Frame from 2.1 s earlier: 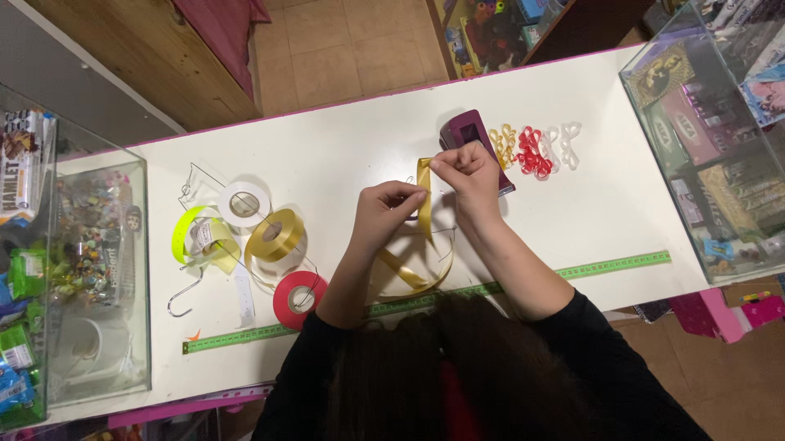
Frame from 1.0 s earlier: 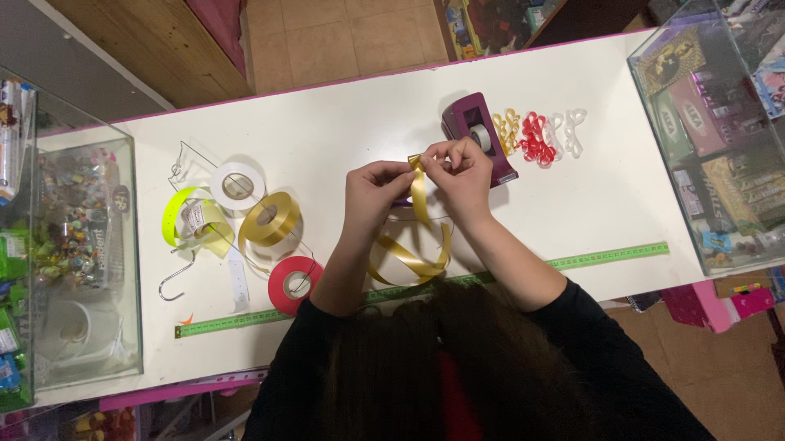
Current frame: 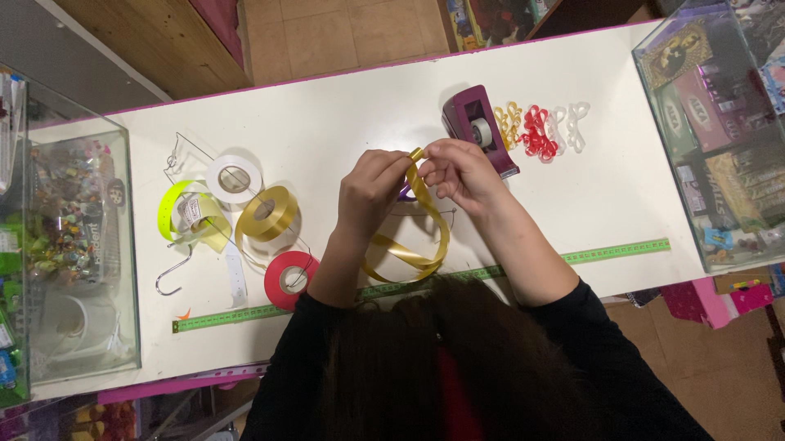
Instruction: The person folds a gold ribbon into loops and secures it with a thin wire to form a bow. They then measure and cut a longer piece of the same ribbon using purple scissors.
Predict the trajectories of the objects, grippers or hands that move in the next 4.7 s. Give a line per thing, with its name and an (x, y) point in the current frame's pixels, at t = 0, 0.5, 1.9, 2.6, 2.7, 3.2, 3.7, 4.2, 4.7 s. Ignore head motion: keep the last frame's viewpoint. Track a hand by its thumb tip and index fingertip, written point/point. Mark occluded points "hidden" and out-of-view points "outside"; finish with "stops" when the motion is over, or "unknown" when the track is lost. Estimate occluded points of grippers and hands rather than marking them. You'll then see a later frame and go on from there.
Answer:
gold ribbon strip: (422, 196) (417, 196) (397, 198) (421, 197) stops
right hand: (433, 148)/(427, 153) (428, 157)/(423, 156) (424, 160)/(422, 158) (427, 158)/(426, 160) (427, 159)/(426, 161) (420, 158)/(422, 159) (421, 163)/(425, 162) stops

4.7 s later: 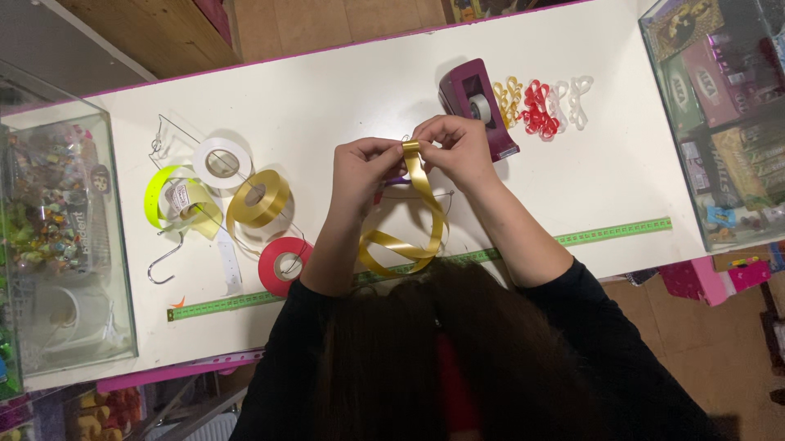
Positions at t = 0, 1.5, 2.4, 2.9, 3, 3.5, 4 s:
gold ribbon strip: (420, 183) (416, 181) (412, 174) (385, 153) (386, 152) (404, 140) (405, 137)
left hand: (404, 149)/(402, 145) (405, 149)/(405, 141) (400, 141)/(397, 134) (360, 127)/(360, 119) (354, 127)/(355, 118) (406, 149)/(406, 139) (401, 150)/(400, 139)
right hand: (414, 149)/(417, 143) (415, 142)/(418, 131) (412, 138)/(411, 135) (411, 145)/(394, 132) (417, 146)/(399, 133) (411, 143)/(416, 123) (417, 140)/(431, 130)

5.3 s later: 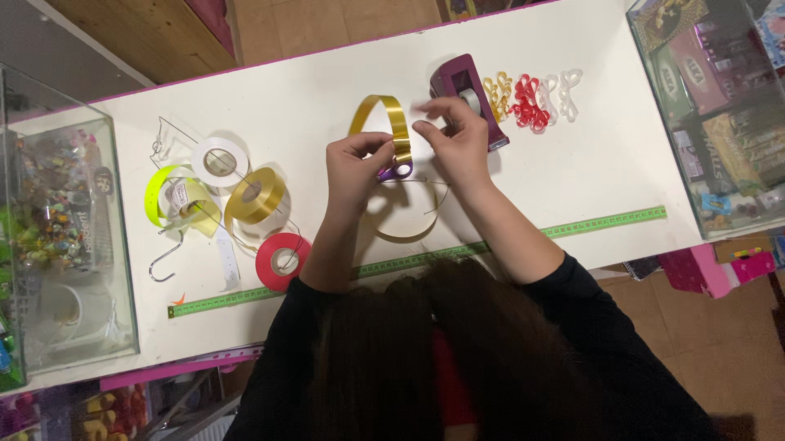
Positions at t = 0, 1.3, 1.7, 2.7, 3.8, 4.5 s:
gold ribbon strip: (400, 135) (408, 154) (410, 155) (408, 154) (391, 145) (399, 149)
left hand: (402, 145)/(398, 138) (394, 132)/(390, 125) (397, 131)/(391, 123) (398, 137)/(396, 130) (380, 127)/(377, 123) (387, 136)/(384, 131)
right hand: (414, 120)/(424, 106) (401, 127)/(406, 117) (401, 127)/(402, 120) (406, 131)/(400, 133) (381, 157)/(398, 124) (384, 149)/(396, 132)

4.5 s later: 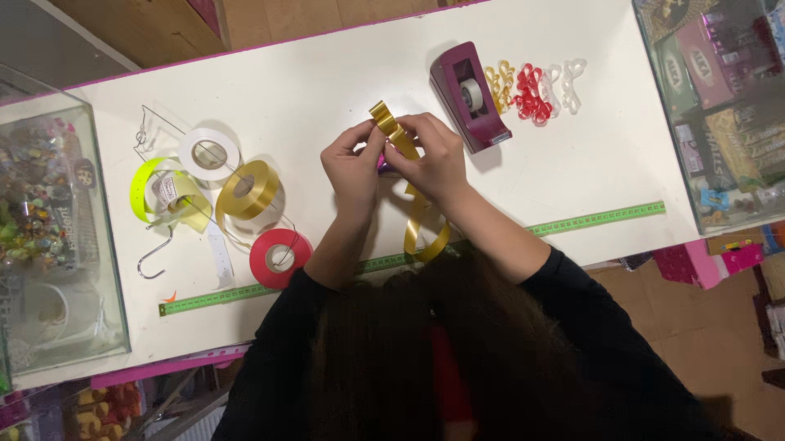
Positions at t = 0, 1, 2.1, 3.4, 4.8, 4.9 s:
right hand: (383, 140)/(395, 122) (382, 140)/(397, 126) (397, 133)/(397, 132) (402, 135)/(398, 126) (409, 135)/(416, 122) (406, 134)/(418, 120)

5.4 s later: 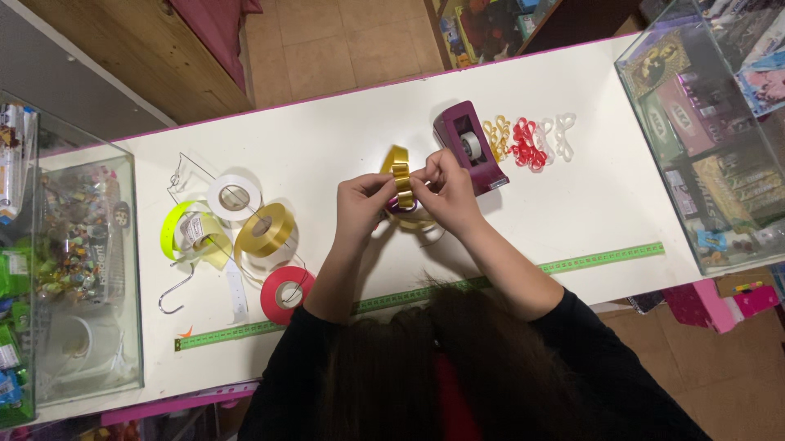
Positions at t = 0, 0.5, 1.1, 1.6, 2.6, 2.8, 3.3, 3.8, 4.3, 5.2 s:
gold ribbon strip: (401, 179) (416, 197) (403, 193) (400, 192) (405, 191) (406, 193) (397, 185) (390, 184) (397, 174) (391, 177)
left hand: (403, 180)/(403, 175) (416, 200)/(414, 196) (398, 185)/(398, 178) (396, 179)/(395, 174) (404, 184)/(400, 176) (405, 183)/(404, 175) (390, 176)/(392, 168) (386, 174)/(385, 172) (399, 177)/(399, 173) (385, 174)/(385, 167)
right hand: (412, 179)/(428, 174) (418, 165)/(407, 158) (412, 170)/(409, 162) (405, 175)/(402, 165) (407, 179)/(406, 173) (408, 179)/(410, 171) (414, 174)/(408, 169) (405, 184)/(395, 192) (407, 184)/(409, 150) (403, 193)/(399, 168)

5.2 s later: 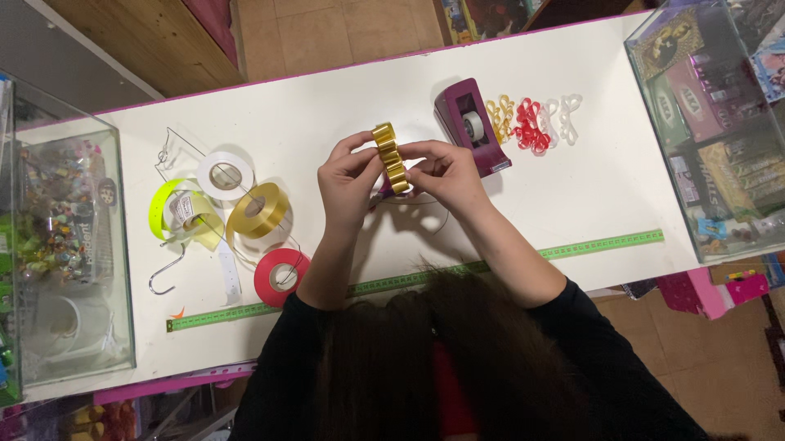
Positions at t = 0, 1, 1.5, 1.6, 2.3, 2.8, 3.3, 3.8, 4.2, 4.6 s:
gold ribbon strip: (391, 159) (407, 157) (407, 158) (404, 158) (423, 180) (412, 170) (402, 162) stops
left hand: (385, 156)/(385, 148) (401, 166)/(395, 151) (400, 158)/(397, 154) (402, 160)/(400, 157) (421, 188)/(425, 178) (412, 172)/(411, 165) (404, 165)/(397, 159) (394, 165)/(388, 162) (397, 163)/(385, 152) (401, 158)/(396, 152)
right hand: (403, 176)/(399, 150) (407, 161)/(412, 156) (408, 160)/(412, 153) (408, 162)/(412, 155) (424, 139)/(426, 120) (414, 147)/(420, 138) (408, 155)/(412, 138) (402, 163)/(406, 136) (403, 165)/(409, 138) (405, 160)/(414, 136)

